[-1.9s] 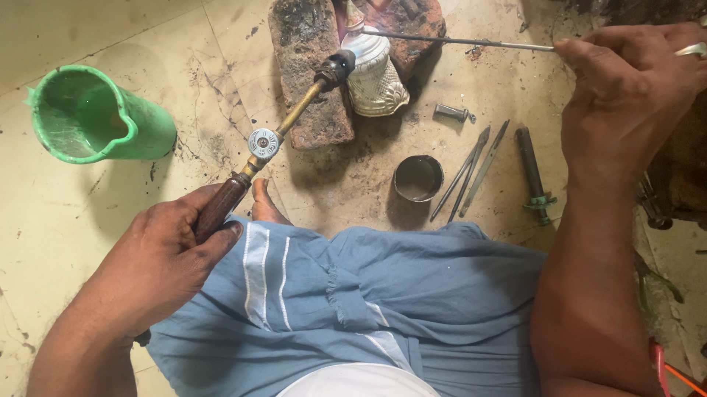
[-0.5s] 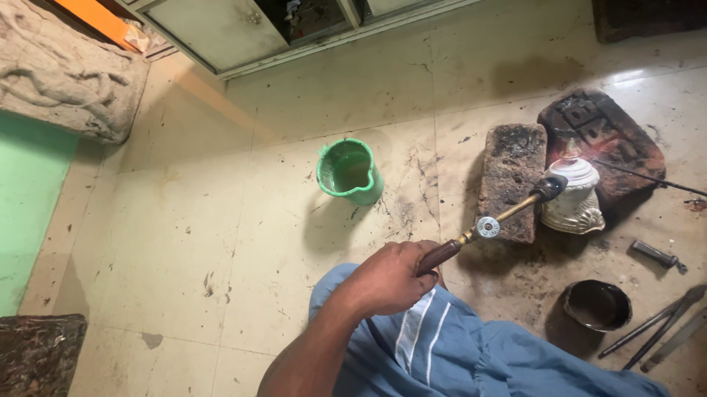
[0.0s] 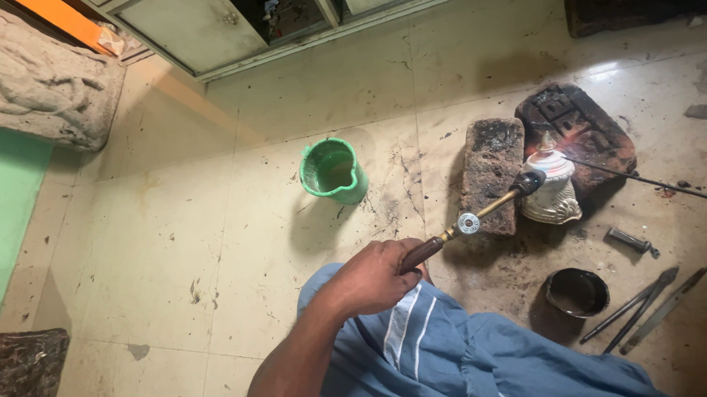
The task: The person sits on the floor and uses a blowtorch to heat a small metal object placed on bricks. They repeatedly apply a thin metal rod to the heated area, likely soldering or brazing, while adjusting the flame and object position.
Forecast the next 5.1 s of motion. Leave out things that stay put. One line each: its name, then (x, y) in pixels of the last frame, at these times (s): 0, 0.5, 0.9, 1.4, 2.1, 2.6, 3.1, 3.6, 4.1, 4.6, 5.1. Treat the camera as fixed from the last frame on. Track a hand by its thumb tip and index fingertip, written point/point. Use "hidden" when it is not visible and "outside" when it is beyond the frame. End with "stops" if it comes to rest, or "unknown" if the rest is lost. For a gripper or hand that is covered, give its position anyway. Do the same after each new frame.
brass blowtorch with brown handle: (466, 225) (449, 227) (440, 224) (439, 223) (435, 223) stops
left hand: (415, 276)/(423, 265) (407, 279)/(421, 249) (410, 276)/(407, 252) (409, 276)/(402, 259) (398, 279)/(399, 255) stops

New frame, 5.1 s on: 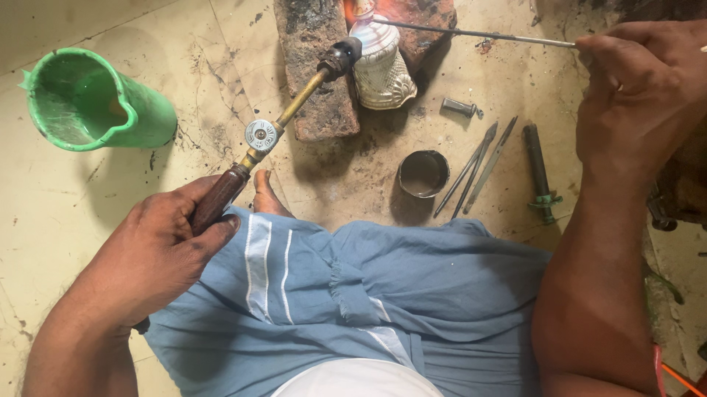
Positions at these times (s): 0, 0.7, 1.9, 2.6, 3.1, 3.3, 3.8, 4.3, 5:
left hand: (233, 225)/(230, 192) (232, 225)/(229, 191) (232, 226)/(231, 194) (232, 227)/(228, 192) (232, 226)/(231, 193) (232, 226)/(228, 192) (231, 227)/(228, 192) (231, 231)/(228, 195) (226, 237)/(223, 204)

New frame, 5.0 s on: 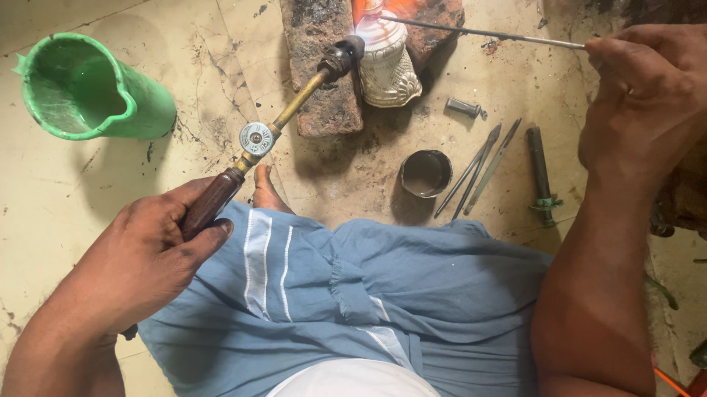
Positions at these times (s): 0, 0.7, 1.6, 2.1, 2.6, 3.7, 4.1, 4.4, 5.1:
brass blowtorch with brown handle: (256, 141) (259, 137) (259, 137) (193, 127) (254, 151) (281, 147) (276, 145) (268, 139) (271, 144)
long thin metal rod: (524, 39) (524, 38) (524, 38) (530, 31) (551, 16) outside outside outside outside
left hand: (225, 232)/(222, 198) (230, 225)/(226, 192) (230, 227)/(224, 194) (183, 232)/(182, 190) (219, 245)/(225, 200) (245, 235)/(251, 198) (241, 235)/(248, 197) (235, 231)/(236, 191) (234, 235)/(240, 194)
right hand: (612, 64)/(596, 55) (620, 57)/(599, 52) (620, 63)/(596, 55) (634, 59)/(613, 48) (666, 47)/(646, 38) outside outside outside outside

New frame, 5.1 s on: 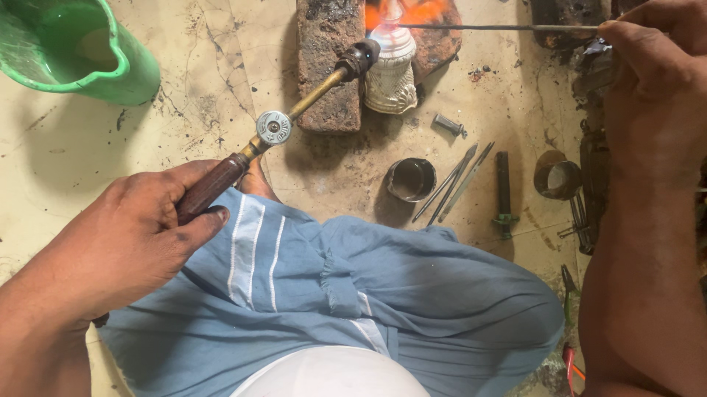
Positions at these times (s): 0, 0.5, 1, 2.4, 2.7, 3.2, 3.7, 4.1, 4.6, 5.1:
left hand: (224, 218)/(231, 177) (218, 220)/(223, 179) (216, 220)/(221, 177) (216, 228)/(224, 182) (220, 226)/(228, 182) (214, 227)/(224, 182) (216, 226)/(223, 181) (216, 230)/(226, 191) (223, 222)/(235, 190) (217, 226)/(229, 193)

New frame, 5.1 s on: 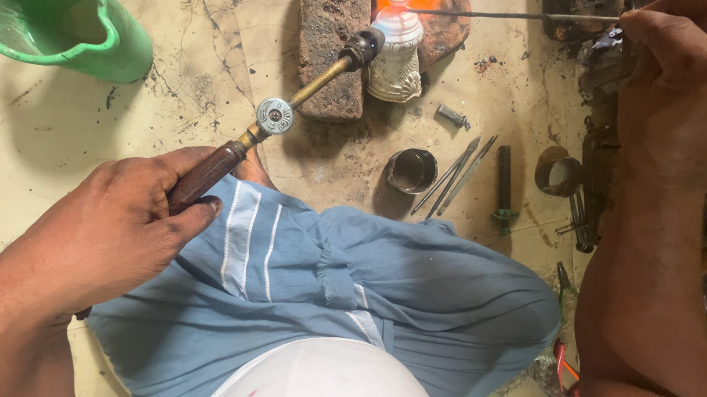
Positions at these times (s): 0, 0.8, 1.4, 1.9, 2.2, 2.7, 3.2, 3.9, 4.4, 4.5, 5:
brass blowtorch with brown handle: (274, 117) (278, 119) (278, 119) (276, 120) (272, 120) (258, 120) (207, 172) (255, 206) (188, 228) (167, 231) (133, 205)
long thin metal rod: (548, 17) (548, 16) (549, 15) (549, 14) (566, 24) (448, 101) (371, 152) (366, 159) (366, 159) (367, 173) (396, 206)
left hand: (211, 212)/(224, 178) (220, 210)/(234, 182) (211, 213)/(221, 172) (221, 212)/(234, 182) (212, 214)/(222, 170) (201, 229)/(217, 176) (172, 261)/(162, 196) (227, 298)/(213, 242) (189, 269)/(174, 237) (178, 264)/(163, 236) (149, 248)/(138, 222)
right hand: (640, 42)/(624, 41) (645, 39)/(630, 35) (645, 42)/(624, 34) (654, 37)/(634, 34) (660, 51)/(637, 49) (492, 232)/(494, 221) (382, 220)/(389, 204) (170, 297)/(148, 247) (307, 236)/(321, 194) (360, 236)/(382, 201) (399, 259)/(402, 257)

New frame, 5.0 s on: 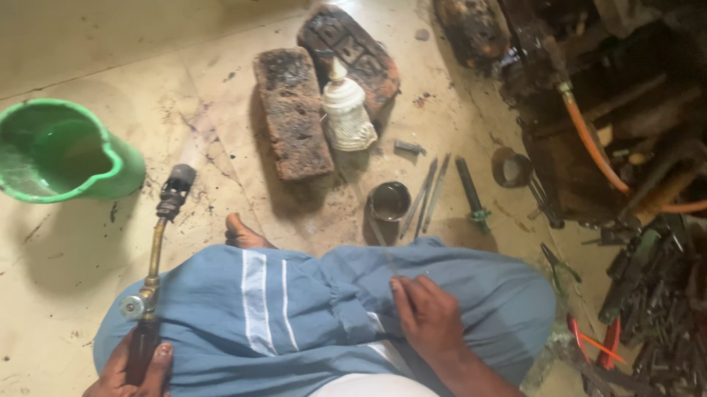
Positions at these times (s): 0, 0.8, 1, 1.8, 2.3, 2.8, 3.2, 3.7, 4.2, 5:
brass blowtorch with brown handle: (141, 305) (122, 297) (123, 299) (140, 293) (146, 300) (196, 257) (260, 162) (272, 154) (278, 155) (292, 191)
long thin metal rod: (381, 237) (480, 134) (469, 137) stops
flat steel tweezers: (436, 193) (436, 193) (436, 193) (465, 158) (393, 148) (376, 109) (380, 105) (384, 111) (381, 117) (390, 151)
ornate silver crown-shaped ornament: (347, 111) (347, 111) (347, 111) (347, 111) (347, 111) (347, 111) (347, 111) (347, 111) (347, 112) (357, 132)
left hand: (165, 343)/(148, 321) (147, 346)/(133, 329) (148, 345)/(135, 327) (161, 340)/(147, 324) (168, 343)/(158, 330) (212, 310)/(194, 296) (265, 225)/(259, 227) (277, 213)/(269, 204) (280, 215)/(273, 209) (288, 251)/(278, 227)
right hand: (399, 284)/(401, 281) (485, 174)/(487, 168) (462, 172)/(466, 160) (460, 155)/(459, 150) (399, 165)/(400, 146) (394, 131)/(385, 117) (396, 129)/(394, 112) (392, 128)/(395, 113) (389, 135)/(389, 116) (394, 170)/(396, 151)

